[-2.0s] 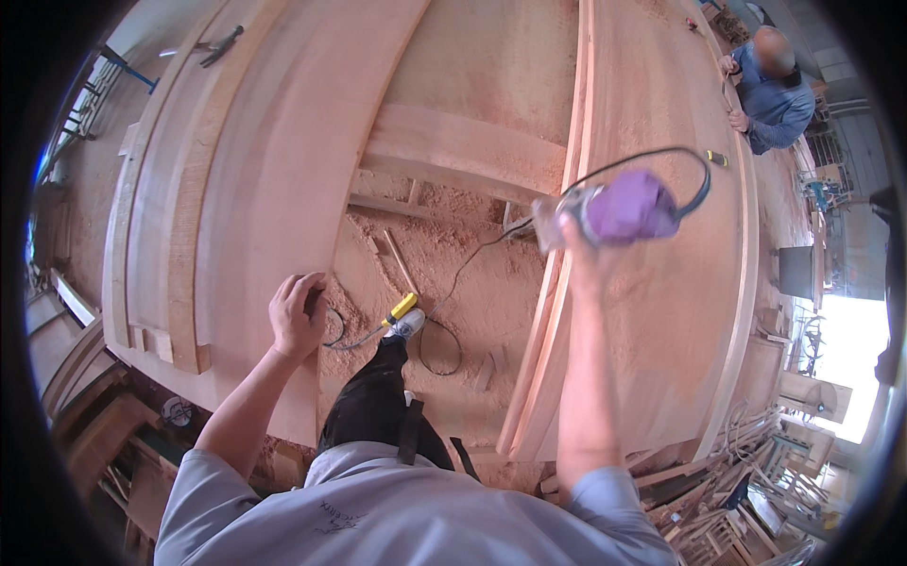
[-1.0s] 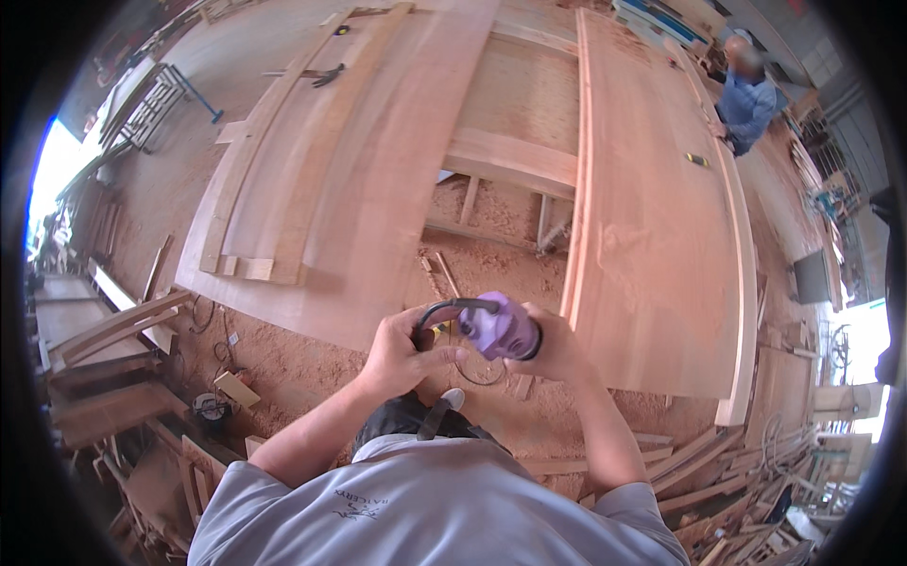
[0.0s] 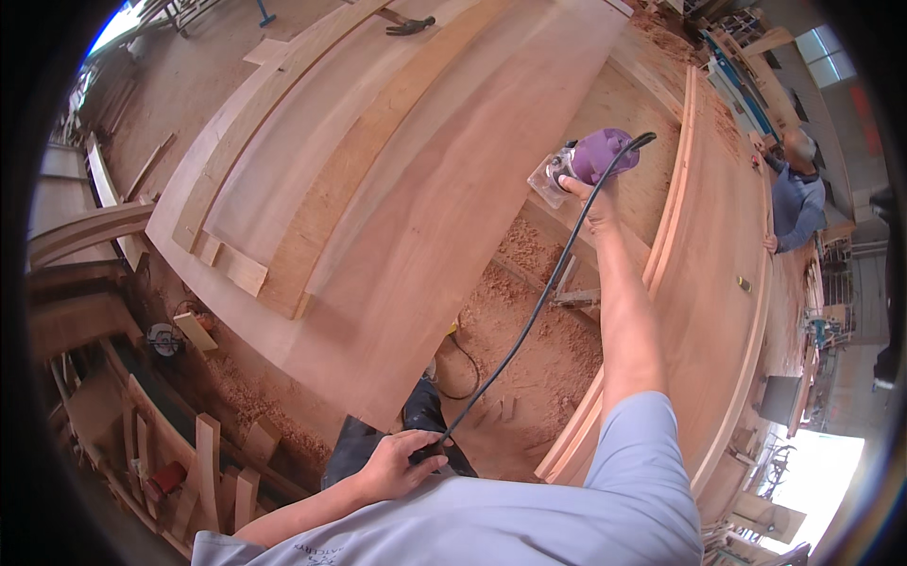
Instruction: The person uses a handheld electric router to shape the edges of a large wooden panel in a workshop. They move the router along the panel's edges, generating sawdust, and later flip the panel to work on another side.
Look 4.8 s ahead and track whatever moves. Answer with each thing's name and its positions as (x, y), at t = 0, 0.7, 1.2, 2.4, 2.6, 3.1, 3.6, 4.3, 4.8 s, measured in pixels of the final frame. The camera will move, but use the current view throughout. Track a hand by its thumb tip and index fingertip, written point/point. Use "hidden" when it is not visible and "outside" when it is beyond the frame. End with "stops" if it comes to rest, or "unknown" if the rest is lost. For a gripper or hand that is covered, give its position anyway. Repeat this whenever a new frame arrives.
purple handheld electric router: (587, 161) (570, 164) (560, 153) (532, 184) (547, 196) (523, 262) (499, 225) (474, 286) (441, 333)
left hand: (443, 460)/(443, 444) (451, 438)/(452, 420) (443, 431)/(445, 413) (410, 463)/(415, 457) (396, 494)/(404, 485) (339, 509)/(351, 497) (377, 519)/(379, 510) (373, 540)/(376, 532) (349, 547)/(352, 539)
right hand: (562, 181)/(576, 154) (550, 180)/(559, 158) (532, 168)/(550, 146) (501, 197)/(519, 173) (508, 219)/(532, 192) (475, 286)/(507, 246) (460, 251)/(478, 228) (439, 302)/(461, 273) (405, 346)/(428, 316)

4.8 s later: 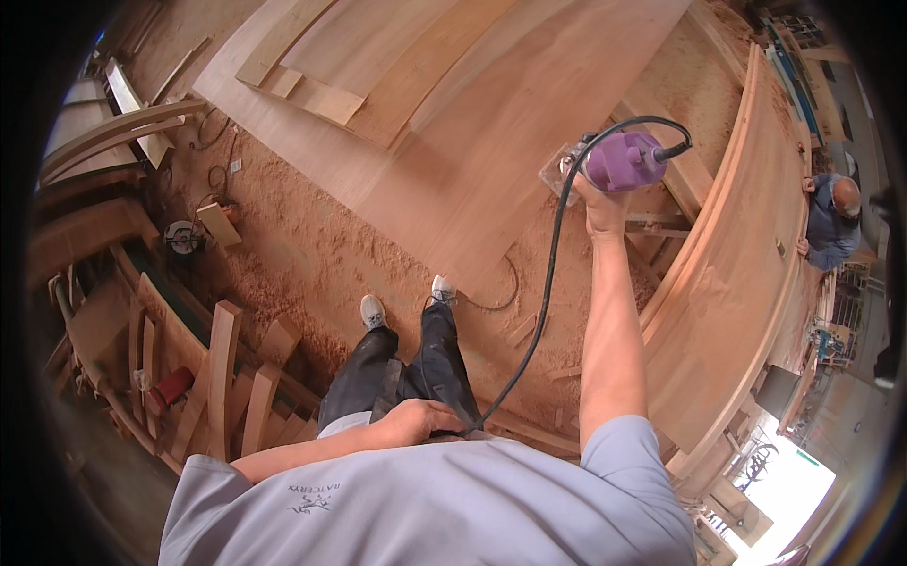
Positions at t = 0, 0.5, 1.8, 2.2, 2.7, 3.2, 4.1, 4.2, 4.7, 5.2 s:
purple handheld electric router: (609, 164) (577, 208) (486, 332) (473, 353) (468, 359) (450, 359) (459, 363) (464, 364) (473, 375) (443, 349)
left hand: (460, 443)/(461, 432) (431, 461)/(436, 450) (382, 493)/(390, 482) (375, 498)/(383, 486) (371, 499)/(375, 487) (367, 495)/(371, 484) (361, 481)/(366, 472) (362, 480)/(367, 471) (374, 467)/(376, 456) (369, 447)/(370, 432)
right hand: (568, 174)/(594, 147) (532, 218)/(563, 189) (438, 336)/(465, 304) (421, 356)/(453, 320) (418, 360)/(448, 325) (402, 360)/(425, 330) (411, 355)/(444, 329) (418, 354)/(451, 329) (422, 367)/(463, 337) (399, 341)/(428, 314)

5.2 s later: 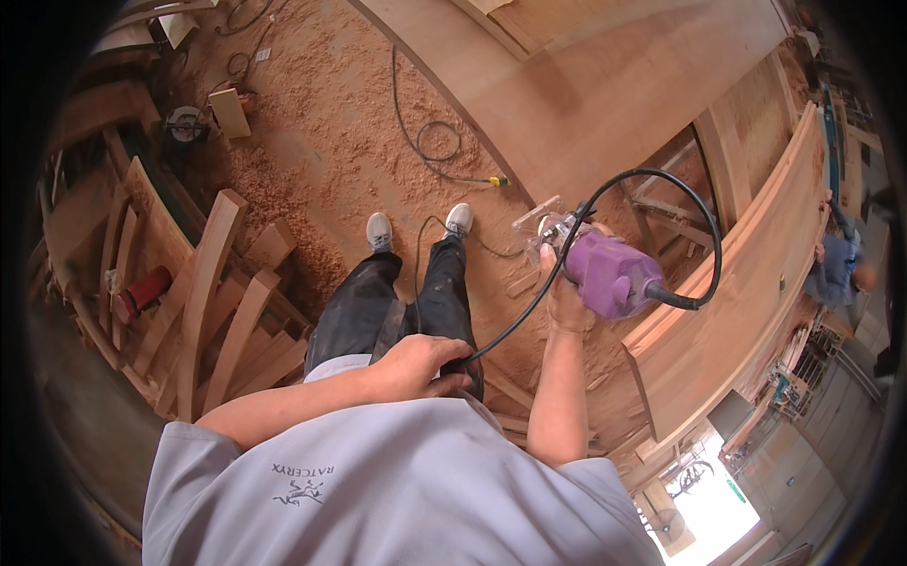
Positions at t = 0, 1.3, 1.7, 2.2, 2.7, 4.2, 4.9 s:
purple handheld electric router: (598, 267) (550, 182) (545, 170) (529, 144) (469, 53) outside outside
left hand: (464, 384)/(465, 363) (430, 343)/(432, 318) (438, 307)/(437, 271) (496, 210)/(459, 115) (417, 92)/(398, 21) outside outside
right hand: (537, 248)/(586, 223) (484, 167)/(525, 143) (469, 157)/(515, 133) (476, 139)/(509, 123) (453, 52)/(470, 47) outside outside

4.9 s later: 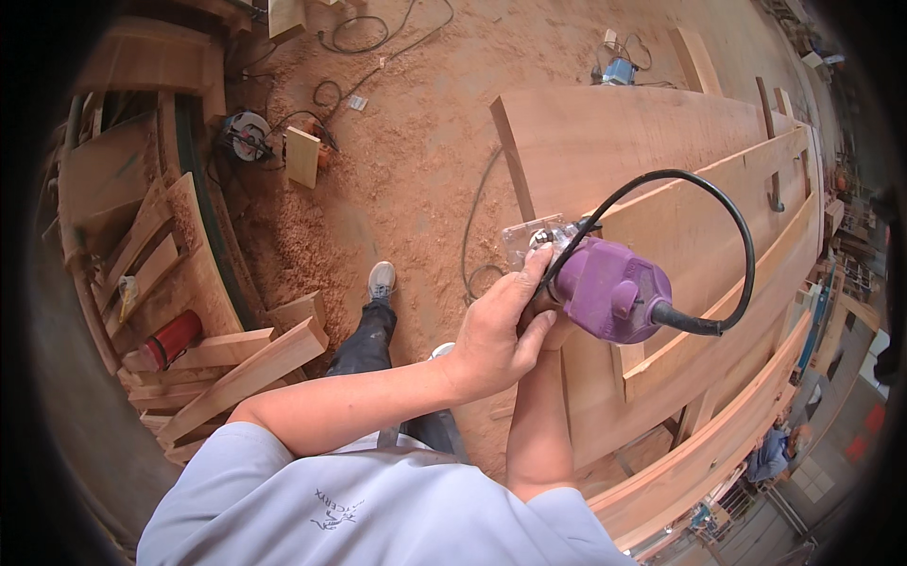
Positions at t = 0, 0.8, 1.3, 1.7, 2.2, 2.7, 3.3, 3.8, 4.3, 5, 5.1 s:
purple handheld electric router: (598, 283) (585, 219) (564, 132) (550, 97) (543, 74) (535, 56) (517, 36) (500, 13) (673, 525) outside outside
left hand: (542, 317)/(547, 242) (524, 267)/(518, 183) (497, 157)/(486, 75) (479, 117)/(468, 44) (470, 97)/(458, 25) (463, 75)/(449, 7) (448, 58)/outside (416, 59)/outside outside/(471, 548) outside outside
right hand: (545, 260)/(573, 243) (510, 212)/(549, 193) (485, 142)/(520, 132) (473, 113)/(509, 103) (468, 96)/(503, 86) (463, 82)/(499, 71) (451, 67)/(490, 56) (405, 54)/(463, 34) (584, 494)/(694, 441) outside outside

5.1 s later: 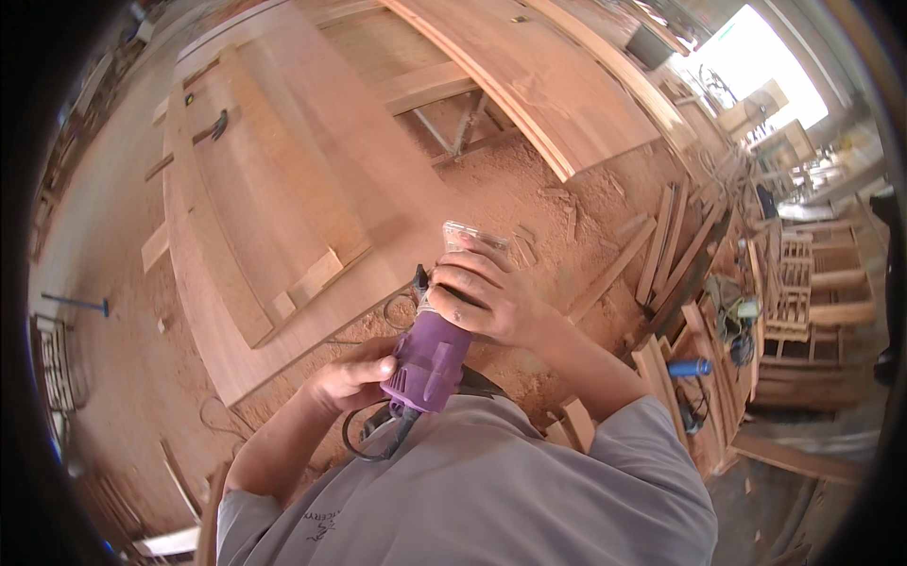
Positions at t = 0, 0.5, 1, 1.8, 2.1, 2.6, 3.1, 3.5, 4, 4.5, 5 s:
purple handheld electric router: (438, 337) (651, 231) (715, 201) (703, 151) (703, 153) (692, 150) (673, 140) (673, 135) stops
left hand: (398, 368)/(450, 356) (654, 276)/(646, 255) (710, 235)/(705, 212) (695, 166)/(690, 162) (696, 158)/(694, 151) (666, 102)/(663, 94) stops
right hand: (449, 306)/(440, 298) (666, 255)/(676, 235) (729, 207)/(722, 189) (706, 140)/(706, 140) (703, 146)/(706, 147) (689, 147)/(693, 150) (670, 137)/(677, 141) (669, 133)/(677, 137) stops

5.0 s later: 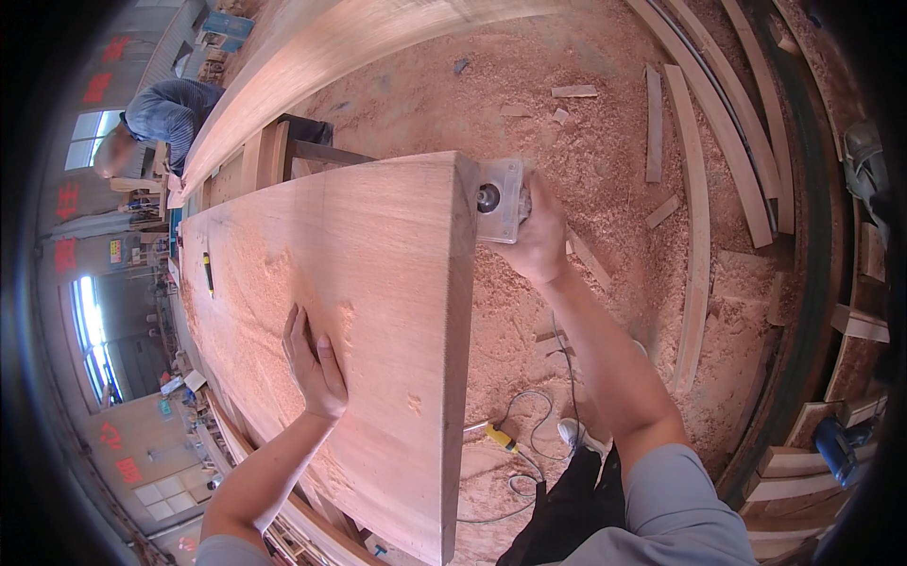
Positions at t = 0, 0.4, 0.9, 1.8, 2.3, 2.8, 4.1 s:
purple handheld electric router: (497, 201) (493, 180) (521, 171) (498, 175) (500, 196) (500, 224) (492, 341)
left hand: (319, 338)/(302, 309) (318, 338)/(300, 309) (320, 338)/(302, 307) (325, 338)/(306, 306) (326, 341)/(309, 311) (329, 341)/(311, 310) (335, 364)/(317, 338)
right hand: (472, 225)/(504, 178) (470, 210)/(505, 162) (499, 194)/(534, 151) (477, 206)/(508, 154) (476, 224)/(508, 181) (476, 245)/(506, 203) (469, 350)/(498, 323)

